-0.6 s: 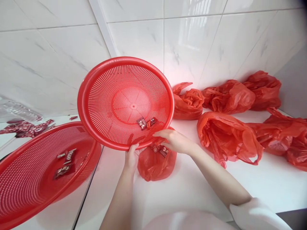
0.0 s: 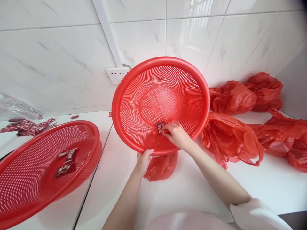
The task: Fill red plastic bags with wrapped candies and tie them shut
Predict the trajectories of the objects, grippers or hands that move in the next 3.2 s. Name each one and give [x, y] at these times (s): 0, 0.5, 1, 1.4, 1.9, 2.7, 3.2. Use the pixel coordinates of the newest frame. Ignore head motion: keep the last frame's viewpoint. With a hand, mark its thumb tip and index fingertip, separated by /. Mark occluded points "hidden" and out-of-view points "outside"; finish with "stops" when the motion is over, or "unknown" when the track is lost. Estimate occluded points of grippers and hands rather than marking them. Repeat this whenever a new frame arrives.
round red plastic colander: [161, 105] [123, 101] [157, 100] [129, 101] [155, 97] [112, 100] [141, 74]
orange-red wrapped candy: [155, 131] [160, 137] hidden hidden hidden hidden hidden
dark red wrapped candy: [155, 121] [155, 121] [165, 130] [167, 131] hidden hidden hidden
brown and white wrapped candy: [160, 127] [160, 127] [160, 127] [160, 127] [158, 126] [162, 150] [162, 150]
left hand: [154, 148]/[154, 139] [137, 142]/[135, 134] [149, 147]/[148, 141] [140, 143]/[137, 135] [148, 149]/[147, 142] [132, 142]/[133, 135] [117, 141]/[113, 138]
right hand: [165, 133]/[162, 131] [166, 133]/[163, 132] [166, 134]/[162, 126] [164, 136]/[162, 131] [160, 139]/[155, 127] [162, 143]/[156, 135] [183, 113]/[177, 114]

